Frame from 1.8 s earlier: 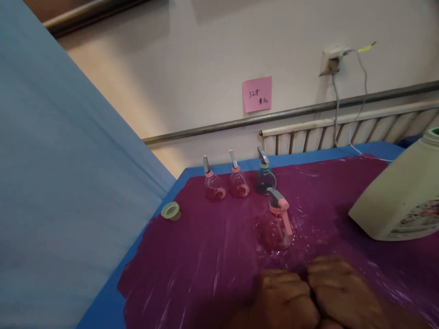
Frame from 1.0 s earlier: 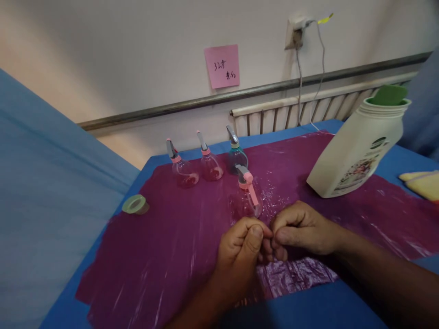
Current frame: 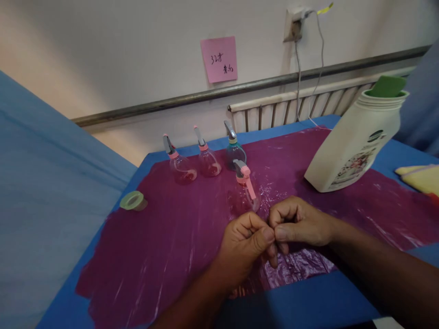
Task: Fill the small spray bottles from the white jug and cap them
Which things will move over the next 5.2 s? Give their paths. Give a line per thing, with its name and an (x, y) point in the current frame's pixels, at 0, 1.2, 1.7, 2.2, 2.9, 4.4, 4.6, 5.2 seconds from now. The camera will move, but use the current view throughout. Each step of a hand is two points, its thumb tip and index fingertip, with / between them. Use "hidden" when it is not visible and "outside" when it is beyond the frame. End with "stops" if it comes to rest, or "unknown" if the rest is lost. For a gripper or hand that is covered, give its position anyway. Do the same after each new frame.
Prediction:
left hand: (272, 231)/(264, 242) (275, 227)/(267, 234) (274, 226)/(265, 233) (259, 225)/(257, 232) (256, 242)/(249, 225) (246, 217)/(250, 233) (230, 202)/(242, 246) (238, 200)/(244, 237)
right hand: (275, 238)/(279, 241) (269, 234)/(279, 240) (269, 232)/(279, 239) (274, 220)/(281, 237) (280, 209)/(282, 225) (271, 205)/(273, 233) (283, 194)/(285, 233) (271, 191)/(281, 218)

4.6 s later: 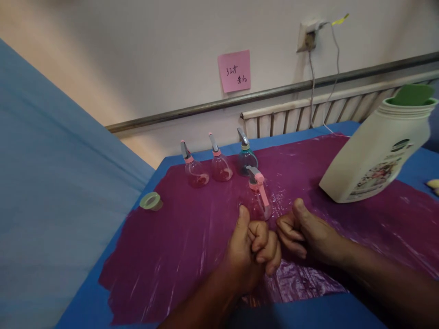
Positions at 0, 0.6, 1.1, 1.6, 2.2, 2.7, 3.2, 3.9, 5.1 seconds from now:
clear pink spray bottle: (257, 203) (257, 203) (257, 203) (259, 205) (265, 205) (267, 207) (266, 205) hidden (261, 200)
pink and grey spray head: (255, 177) (255, 177) (255, 177) (255, 177) (265, 180) (191, 180) (161, 272) (155, 257) (155, 257)
white jug with green spout: (378, 151) (378, 151) (378, 151) (378, 151) (378, 151) (378, 151) (378, 151) (378, 151) (372, 158)
left hand: (244, 206)/(254, 251) (251, 205)/(256, 242) (249, 202)/(251, 238) (264, 208)/(242, 186) (268, 212)/(257, 189) (271, 210)/(257, 193) (274, 215)/(257, 191) (272, 210)/(256, 190) (270, 210)/(249, 185)
right hand: (297, 201)/(299, 242) (285, 197)/(295, 226) (291, 198)/(300, 227) (278, 196)/(280, 189) (253, 192)/(263, 174) (193, 197)/(174, 176) (164, 262)/(159, 265) (245, 231)/(230, 215) (380, 152)/(382, 152)

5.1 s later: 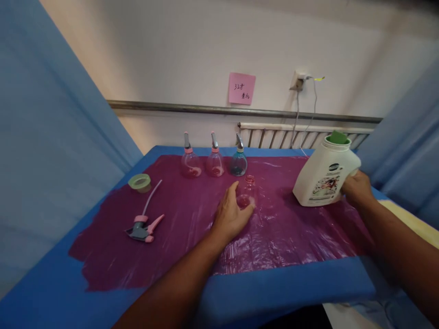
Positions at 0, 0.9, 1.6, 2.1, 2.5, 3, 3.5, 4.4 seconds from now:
white jug with green spout: (327, 175) (311, 181) (315, 175) (318, 173) (319, 171) stops
right hand: (331, 172)/(333, 172) (320, 164)/(326, 163) (323, 156)/(332, 156) (326, 155)/(333, 154) (328, 154)/(334, 152) (329, 152)/(338, 150) stops

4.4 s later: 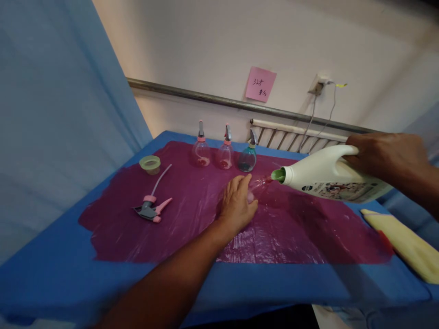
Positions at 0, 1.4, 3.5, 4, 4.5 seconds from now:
clear pink spray bottle: (254, 190) (255, 190) (255, 200) (253, 197) (249, 200)
pink and grey spray head: (149, 210) (149, 210) (149, 210) (146, 221) (221, 130)
left hand: (252, 201)/(251, 176) (252, 201)/(251, 176) (264, 204)/(252, 182) (259, 211)/(245, 181) (257, 200)/(248, 183)
right hand: (343, 156)/(354, 156) (343, 154)/(354, 155) (266, 196)/(250, 189) (145, 222)/(145, 215) (217, 138)/(215, 119)

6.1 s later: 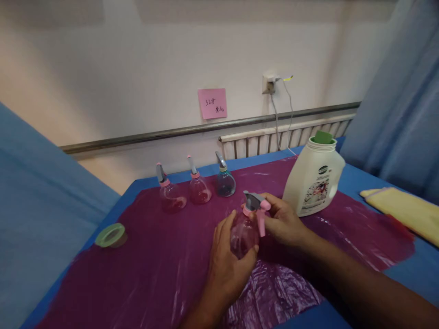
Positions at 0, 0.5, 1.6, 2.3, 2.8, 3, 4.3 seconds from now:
clear pink spray bottle: (244, 236) (243, 237) (242, 244) (239, 245) (237, 242) (237, 243) (233, 217)
pink and grey spray head: (254, 204) (245, 206) (242, 207) (241, 207) (241, 204) (240, 206) (223, 183)
left hand: (248, 245)/(233, 212) (249, 240)/(245, 217) (249, 245)/(236, 209) (250, 245)/(240, 217) (248, 242)/(237, 216) (248, 242)/(238, 217) (241, 217)/(223, 200)
right hand: (248, 219)/(248, 208) (237, 225)/(240, 209) (233, 234)/(243, 215) (232, 230)/(236, 217) (238, 221)/(232, 219) (234, 225)/(235, 217) (239, 279)/(248, 270)

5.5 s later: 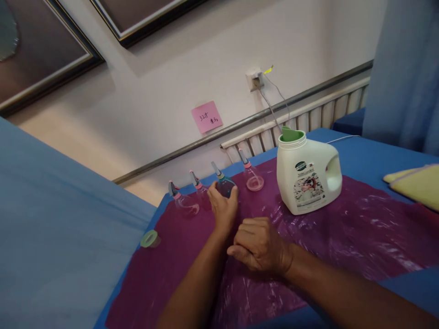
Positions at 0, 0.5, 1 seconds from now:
teal spray bottle: (225, 186) (228, 192) (242, 238)
left hand: (234, 188)/(218, 181) (234, 188)/(224, 182) (252, 243)/(243, 223)
right hand: (228, 250)/(242, 254) (233, 234)/(242, 240) (238, 231)/(237, 223)

